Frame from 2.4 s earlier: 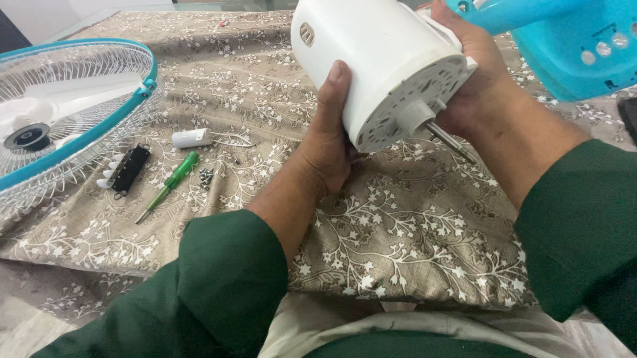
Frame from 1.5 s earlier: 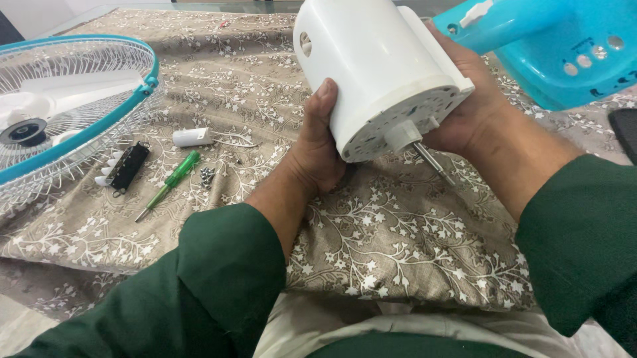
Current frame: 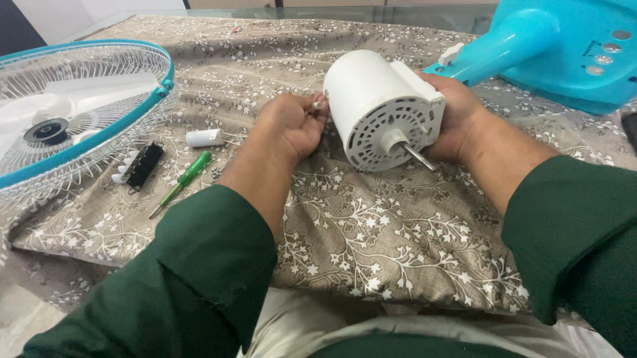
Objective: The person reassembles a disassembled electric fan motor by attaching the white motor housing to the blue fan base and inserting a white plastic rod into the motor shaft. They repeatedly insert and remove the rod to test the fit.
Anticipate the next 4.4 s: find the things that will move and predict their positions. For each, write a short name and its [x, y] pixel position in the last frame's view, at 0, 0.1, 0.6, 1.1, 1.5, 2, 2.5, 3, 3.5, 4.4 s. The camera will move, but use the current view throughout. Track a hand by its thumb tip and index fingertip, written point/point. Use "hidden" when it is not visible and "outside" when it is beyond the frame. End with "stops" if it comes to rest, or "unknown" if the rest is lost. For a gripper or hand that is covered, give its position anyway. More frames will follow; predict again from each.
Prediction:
white fan motor housing: [380, 107] [382, 108] [382, 108] [380, 106] [379, 105] [380, 103] [382, 101] [388, 92] [395, 77] [388, 71]
blue fan base: [557, 48] [560, 47] [564, 45] [562, 47] [562, 42] [559, 41] [558, 37] [564, 39] [596, 45] [590, 37]
white plastic rod: [317, 104] [316, 104] [319, 100] [319, 100] [324, 95] [324, 93] [325, 91] [331, 79] [329, 63] [323, 56]
left hand: [312, 99]/[322, 97] [303, 101]/[316, 100] [302, 107]/[311, 106] [307, 98]/[303, 98] [315, 89]/[302, 86] [312, 82]/[306, 78] [313, 78]/[303, 69] [316, 69]/[315, 61] [307, 52]/[319, 55] [303, 51]/[301, 38]
right hand: [407, 68]/[378, 80] [407, 68]/[377, 79] [415, 69]/[380, 86] [405, 71]/[371, 85] [409, 71]/[377, 83] [409, 74]/[375, 86] [408, 72]/[378, 79] [427, 63]/[391, 69] [455, 44]/[404, 55] [438, 43]/[396, 56]

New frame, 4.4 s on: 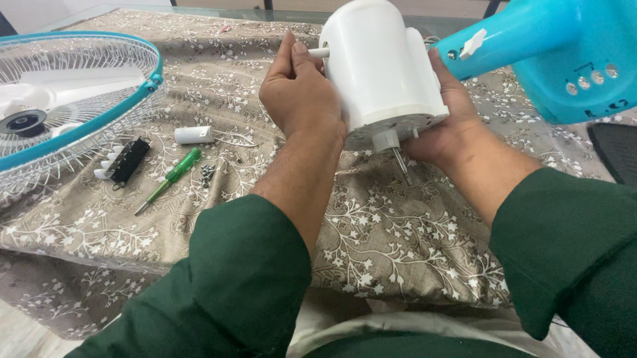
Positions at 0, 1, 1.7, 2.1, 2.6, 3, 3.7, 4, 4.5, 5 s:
white fan motor housing: [381, 72] [371, 86] [371, 85] [370, 86] [370, 87] [368, 88] [368, 92] stops
blue fan base: [571, 48] [548, 43] [546, 44] [546, 42] [545, 41] stops
white plastic rod: [317, 53] [310, 73] [312, 74] [311, 74] [307, 74] [309, 76] [310, 81] stops
left hand: [298, 46]/[295, 33] [296, 67]/[286, 60] [298, 72]/[294, 63] [294, 64]/[295, 71] [297, 71]/[287, 59] [294, 71]/[290, 61] [297, 81]/[283, 62] [291, 75]/[295, 73] [286, 70]/[277, 77] [281, 74]/[293, 72]
right hand: [431, 45]/[390, 57] [411, 55]/[376, 65] [415, 61]/[380, 70] [414, 60]/[380, 69] [414, 63]/[379, 71] [412, 64]/[377, 68] [412, 65]/[376, 73] stops

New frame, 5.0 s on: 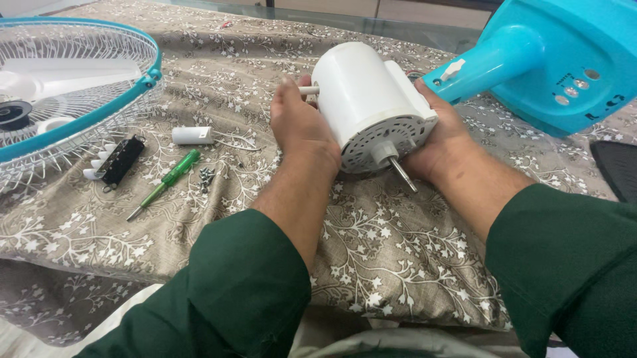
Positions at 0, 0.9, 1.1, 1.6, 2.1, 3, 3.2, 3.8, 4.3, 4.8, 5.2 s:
white fan motor housing: [370, 104] [371, 107] [372, 107] [371, 106] [375, 106] [389, 95] [388, 94] [386, 97] stops
blue fan base: [549, 60] [548, 61] [551, 62] [552, 60] [557, 65] [584, 68] [585, 67] [579, 65] [575, 60] stops
white plastic rod: [309, 91] [307, 90] [315, 92] [312, 91] [300, 89] [328, 77] [328, 76] [324, 76] [323, 80] [319, 81] [324, 81]
left hand: [284, 81]/[296, 79] [294, 88]/[298, 81] [295, 80]/[306, 84] [294, 83]/[297, 85] [306, 71]/[299, 82] [305, 65]/[315, 71] [308, 63]/[312, 72] [303, 70]/[304, 71] [301, 61]/[319, 79] [292, 75]/[307, 72] [302, 66]/[322, 86]
right hand: [417, 78]/[380, 83] [418, 79]/[382, 84] [418, 79]/[380, 86] [417, 76]/[378, 85] [420, 77]/[380, 85] [439, 76]/[395, 85] [437, 76]/[397, 84] [435, 76]/[395, 82] [432, 75]/[393, 81] [432, 78]/[397, 82] [429, 80]/[394, 86]

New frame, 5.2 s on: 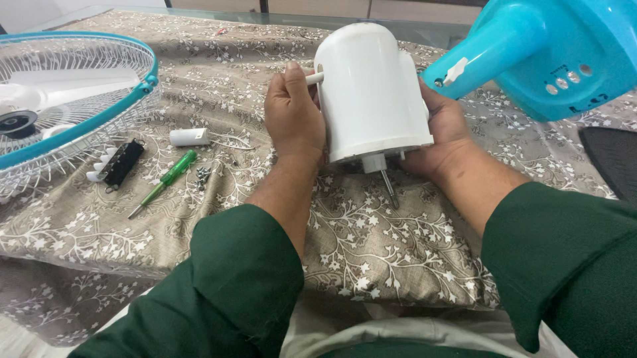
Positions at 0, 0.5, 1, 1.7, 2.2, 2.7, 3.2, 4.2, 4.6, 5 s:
white fan motor housing: [371, 93] [365, 100] [355, 115] [357, 113] [357, 113] [359, 112] [358, 111] [369, 130] [368, 126] [362, 126]
blue fan base: [551, 47] [524, 48] [520, 49] [475, 47] [475, 47] [525, 54] [496, 37] [367, 26] [374, 20] [374, 20]
white plastic rod: [314, 79] [308, 86] hidden hidden [303, 97] stops
left hand: [292, 65]/[313, 84] [287, 64]/[313, 92] [294, 96]/[294, 114] [338, 9]/[334, 20] [286, 67]/[274, 68] [331, 158]/[308, 54] [330, 153]/[305, 52] [375, 153]/[302, 116] [328, 177]/[273, 116] [311, 182]/[289, 121]
right hand: [416, 74]/[383, 81] [402, 78]/[374, 82] [395, 85]/[368, 102] outside [438, 84]/[430, 101] [439, 49]/[420, 64] [438, 52]/[426, 57] [360, 57]/[361, 77] [421, 48]/[421, 64] [395, 162]/[427, 142]

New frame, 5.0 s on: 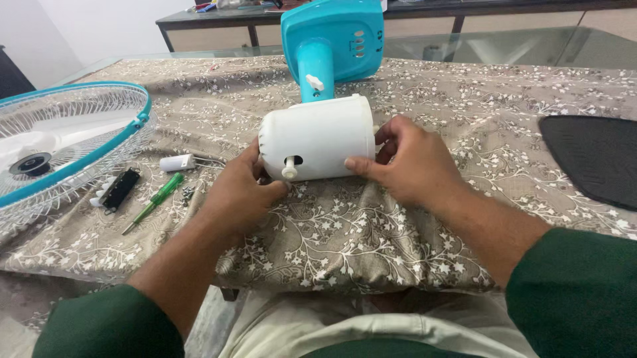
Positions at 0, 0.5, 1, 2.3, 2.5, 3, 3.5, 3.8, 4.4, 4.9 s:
white fan motor housing: [317, 138] [335, 140] [344, 139] stops
blue fan base: [327, 48] [327, 48] [327, 48] [264, 63] [268, 59] stops
white plastic rod: [290, 168] [290, 168] [349, 167] [348, 168] stops
left hand: [284, 190]/[263, 141] [310, 198]/[284, 161] [286, 78]/[274, 95] [290, 88]/[311, 104] [300, 86]/[314, 100] [314, 91]/[318, 104] [312, 93]/[318, 108] [315, 95]/[321, 109] stops
right hand: [353, 165]/[383, 145] [386, 140]/[393, 121] [352, 166]/[358, 175] [341, 178]/[365, 174] [358, 162]/[358, 193] [346, 167]/[348, 192] [344, 167]/[355, 190] [355, 153]/[341, 184] [352, 155]/[341, 178] [361, 159]/[346, 191]

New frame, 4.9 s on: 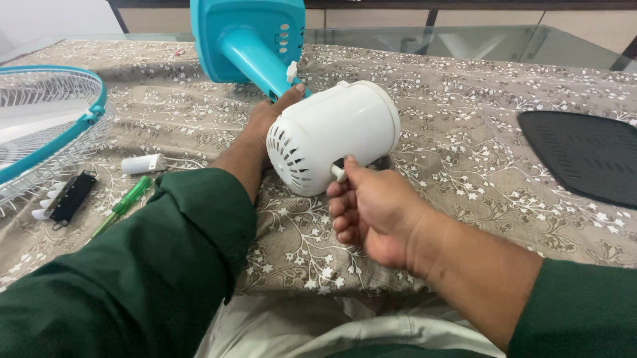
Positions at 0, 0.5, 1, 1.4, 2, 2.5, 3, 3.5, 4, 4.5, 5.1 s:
blue fan base: [246, 42] [244, 48] [242, 49] [240, 49] [235, 49] [238, 51] [240, 51] [243, 55] [243, 54] [240, 53] [238, 53]
white plastic rod: [338, 173] [336, 173] [334, 172] [340, 171] [338, 173] [340, 175] [334, 171] [339, 163] [329, 170] [325, 171] [333, 163]
left hand: [300, 85]/[304, 99] [301, 85]/[305, 98] [300, 86]/[305, 100] [299, 86]/[304, 100] [296, 87]/[301, 100] [297, 84]/[303, 103] [296, 83]/[302, 100] [299, 85]/[306, 99] [297, 85]/[305, 98] [283, 79]/[299, 88] [287, 91]/[310, 102]
right hand: [351, 157]/[334, 192] [347, 155]/[331, 190] [344, 164]/[339, 200] [344, 165]/[337, 197] [331, 183]/[346, 192] [346, 168]/[344, 196] [342, 168]/[343, 200] [327, 169]/[340, 171] [318, 174]/[328, 178] [314, 182]/[337, 187] [329, 168]/[339, 168]

